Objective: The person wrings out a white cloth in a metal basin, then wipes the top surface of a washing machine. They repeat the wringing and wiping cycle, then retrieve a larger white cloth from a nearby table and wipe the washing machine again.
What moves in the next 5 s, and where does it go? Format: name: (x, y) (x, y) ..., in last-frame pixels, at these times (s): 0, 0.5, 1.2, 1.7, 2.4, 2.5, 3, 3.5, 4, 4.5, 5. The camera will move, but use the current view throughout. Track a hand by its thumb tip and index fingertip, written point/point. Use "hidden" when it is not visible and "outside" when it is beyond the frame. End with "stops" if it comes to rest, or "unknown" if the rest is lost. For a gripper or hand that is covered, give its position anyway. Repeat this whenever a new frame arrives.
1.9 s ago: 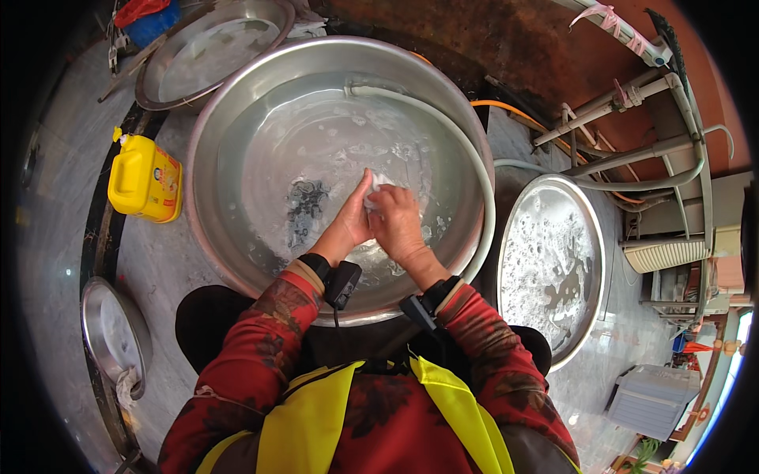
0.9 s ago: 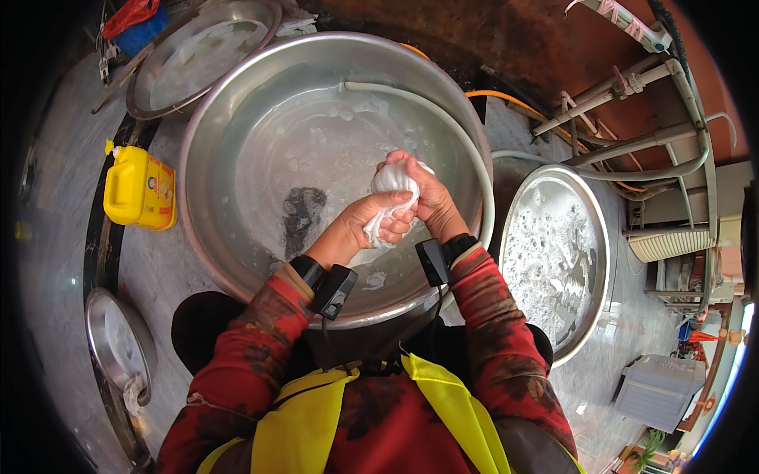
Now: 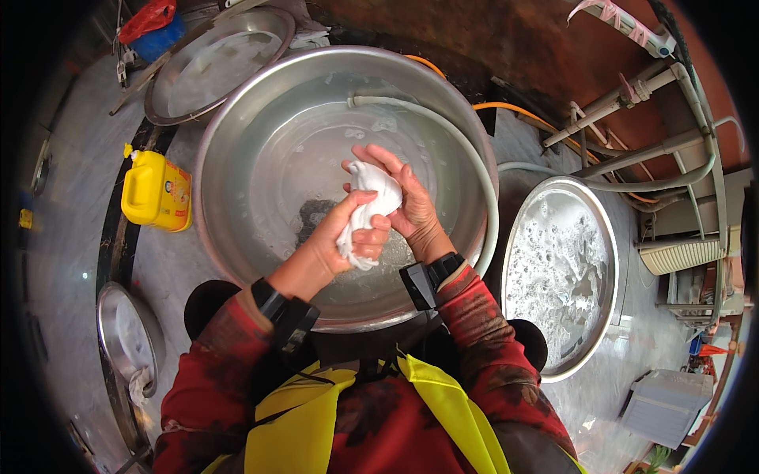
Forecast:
white cloth: (370, 207) (361, 222) (368, 214) (379, 233) (359, 222) (367, 212) (380, 221) (357, 225) (383, 230) (364, 231) (367, 204)
left hand: (370, 190)/(387, 209) (383, 235)/(381, 238) (379, 218)/(382, 227) (380, 240)/(394, 249) (371, 225)/(357, 211) (381, 230)/(374, 219) (377, 220)/(402, 227) (367, 229)/(354, 217) (376, 224)/(403, 249) (385, 240)/(376, 246) (373, 217)/(354, 188)
right hand: (409, 166)/(370, 146) (352, 157)/(356, 190) (394, 140)/(354, 169) (384, 147)/(372, 193) (373, 167)/(363, 190) (379, 159)/(366, 183) (392, 176)/(365, 168) (352, 176)/(351, 185) (447, 159)/(363, 163) (331, 178)/(336, 197) (387, 158)/(375, 169)

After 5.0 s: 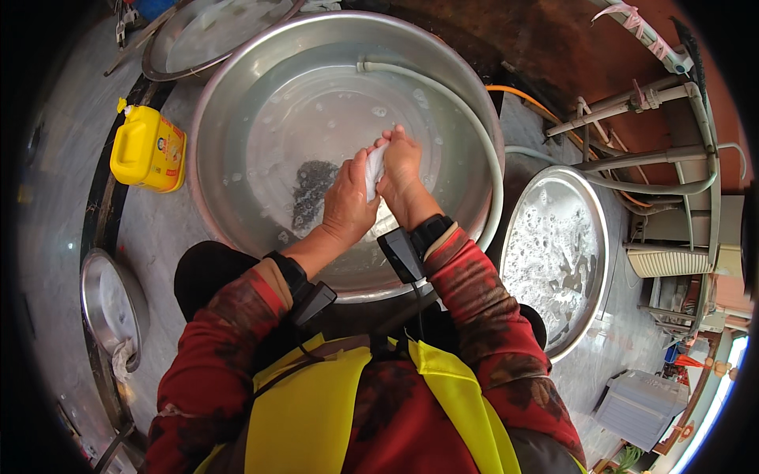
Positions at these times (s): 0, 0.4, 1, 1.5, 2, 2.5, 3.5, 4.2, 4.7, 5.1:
white cloth: (375, 169) (392, 174) (388, 199) (361, 182) (401, 193) (416, 224) hidden (459, 287) (706, 397) (674, 431)
left hand: (380, 183)/(364, 152) (389, 169)/(394, 187) (414, 216)/(403, 213) (369, 186)/(361, 172) (406, 219)/(421, 226) (436, 252)/(420, 256) (319, 241)/(318, 236) (403, 276)/(390, 197) unknown
right hand: (399, 125)/(384, 135) (438, 113)/(387, 108) (374, 136)/(374, 167) (378, 123)/(365, 140) (466, 107)/(385, 102) (402, 131)/(389, 176) (302, 202)/(308, 205) (500, 339)/(480, 257) unknown

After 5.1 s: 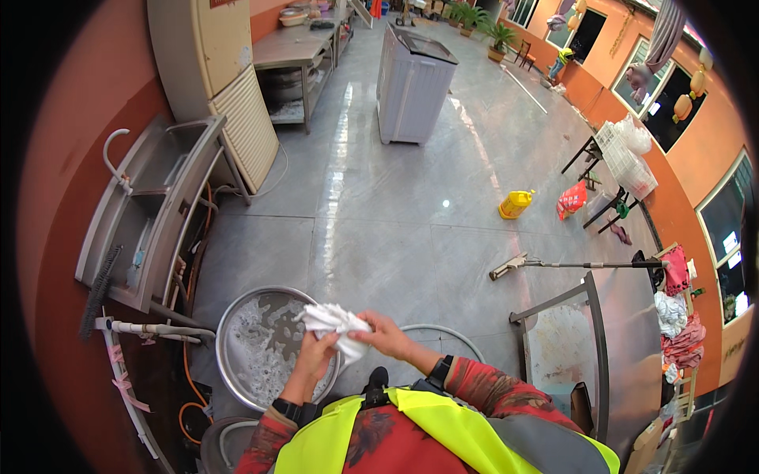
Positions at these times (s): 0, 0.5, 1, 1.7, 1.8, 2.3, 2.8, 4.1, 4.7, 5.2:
white cloth: (336, 326) (334, 204) (375, 125) (402, 72) (404, 66) (419, 45) (427, 41) (422, 57) (427, 43) (428, 44)
left hand: (336, 334)/(332, 315) (337, 208)/(332, 196) (378, 125)/(379, 120) (388, 66)/(389, 67) (388, 59)/(390, 61) (406, 32)/(408, 38) (430, 34)/(427, 35) (421, 60)/(421, 58) (423, 29)/(423, 32) (433, 35)/(429, 37)
right hand: (349, 334)/(350, 325) (348, 211)/(348, 202) (380, 128)/(381, 127) (420, 70)/(418, 71) (423, 64)/(421, 65) (444, 48)/(444, 48) (430, 41)/(429, 40) (431, 61)/(432, 58) (445, 47)/(444, 49) (432, 43)/(429, 40)

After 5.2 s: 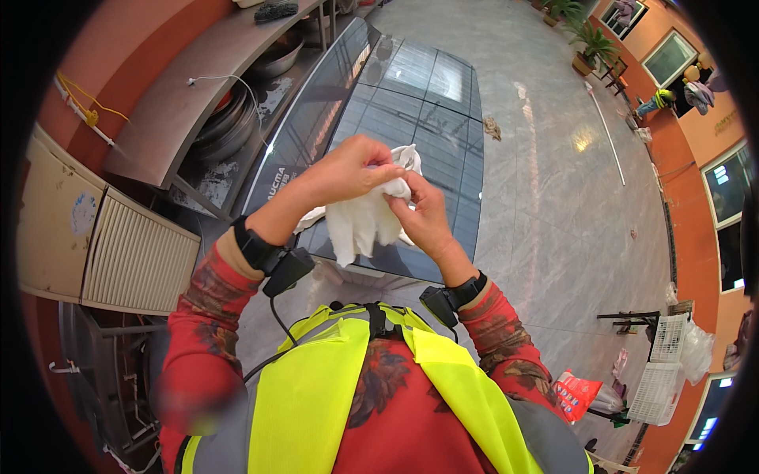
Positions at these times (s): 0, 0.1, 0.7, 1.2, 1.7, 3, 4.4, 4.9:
white cloth: (365, 217) (363, 217) (397, 99) (418, 143) stops
white cloth with stains: (407, 221) (407, 221) (407, 221) (395, 217) (401, 195) (391, 122) (377, 131) (377, 131)
white cloth: (407, 158) (407, 158) (407, 158) (407, 158) (407, 158) (407, 158) (422, 208) (444, 167)
left hand: (398, 170)/(378, 181) (377, 181)/(357, 190) (366, 84)/(370, 75) (380, 214)/(391, 202) (374, 188)/(379, 174) (372, 97)/(383, 88) (407, 204)/(411, 193) (387, 129)/(389, 127)
right hand: (388, 200)/(384, 183) (405, 206)/(394, 197) (436, 96)/(437, 90) (391, 211)/(397, 208) (423, 195)/(417, 189) (425, 107)/(431, 101) (440, 187)/(427, 196) (484, 187)/(487, 172)

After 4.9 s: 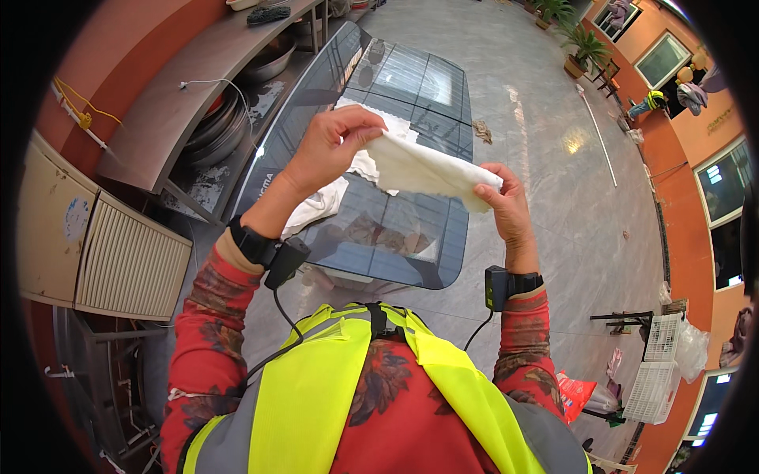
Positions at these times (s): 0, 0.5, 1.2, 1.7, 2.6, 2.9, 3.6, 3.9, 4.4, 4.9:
white cloth: (405, 148) (405, 148) (405, 148) (405, 148) (369, 178) (372, 197) (392, 247) (390, 248) (385, 241) (345, 207)
white cloth with stains: (370, 133) (370, 133) (370, 133) (370, 133) (366, 137) (359, 154) (426, 221) (426, 220) (420, 211) (362, 172)
white cloth: (429, 173) (393, 229) (391, 249) (391, 249) (422, 248) (349, 225) (318, 223) (317, 215) (369, 148) (315, 221)
white cloth: (315, 206) (325, 195) (367, 209) (409, 214) (381, 231) (299, 222) (275, 211) (273, 201) (335, 141) (271, 202)
left hand: (373, 135)/(376, 133) (326, 198)/(314, 198) (353, 190)/(353, 180) (359, 216)/(364, 216) (399, 239)/(383, 214) (313, 221)/(295, 200) (285, 216)/(273, 186) (285, 207)/(273, 174) (345, 144)/(335, 125) (280, 206)/(268, 175)
right hand: (472, 191)/(475, 176) (429, 250)/(428, 240) (386, 212)/(384, 196) (459, 238)/(454, 230) (337, 152)/(333, 129) (330, 176)/(322, 150) (406, 241)/(394, 211) (406, 250)/(394, 219) (405, 242)/(393, 210) (331, 183)/(328, 155)

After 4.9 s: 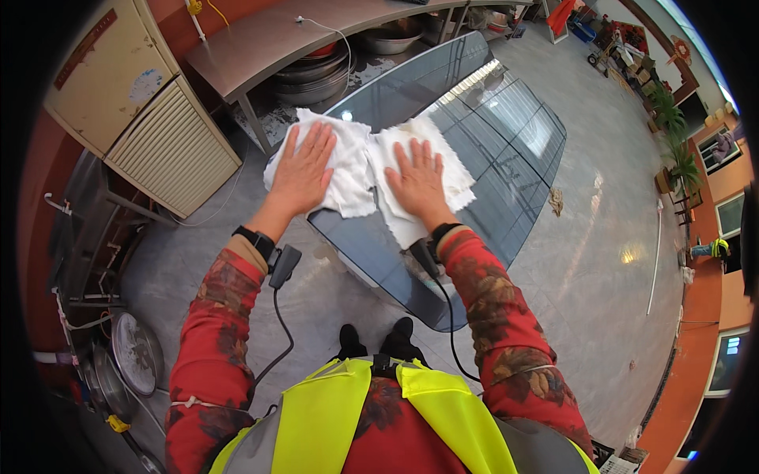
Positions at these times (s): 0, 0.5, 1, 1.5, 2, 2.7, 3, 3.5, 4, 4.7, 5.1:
white cloth: (389, 201) (428, 198) (464, 195) (495, 193) hidden hidden hidden (515, 175) hidden hidden hidden
white cloth with stains: (422, 175) (453, 282) (466, 276) (528, 186) (524, 198) (518, 133) (545, 124) (538, 148) (535, 107) (533, 120) (552, 118)
white cloth: (321, 160) (332, 174) (364, 223) (384, 179) (412, 213) (427, 92) (463, 108) (428, 259) (362, 157) (450, 76) (431, 116)
left hand: (330, 169)/(332, 134) (341, 182)/(348, 149) (376, 236)/(382, 201) (397, 185)/(393, 152) (426, 219)/(420, 187) (447, 100)/(440, 79) (480, 112)/(468, 92) (431, 270)/(411, 240) (363, 156)/(346, 130) (462, 80)/(455, 61) (435, 123)/(431, 98)
right hand: (390, 173)/(400, 145) (422, 301)/(425, 265) (419, 286)/(424, 251) (498, 185)/(504, 163) (475, 225)/(467, 196) (476, 143)/(469, 122) (510, 126)/(508, 110) (507, 188)/(494, 163) (506, 111)/(505, 93) (499, 134)/(492, 112) (518, 143)/(515, 120)

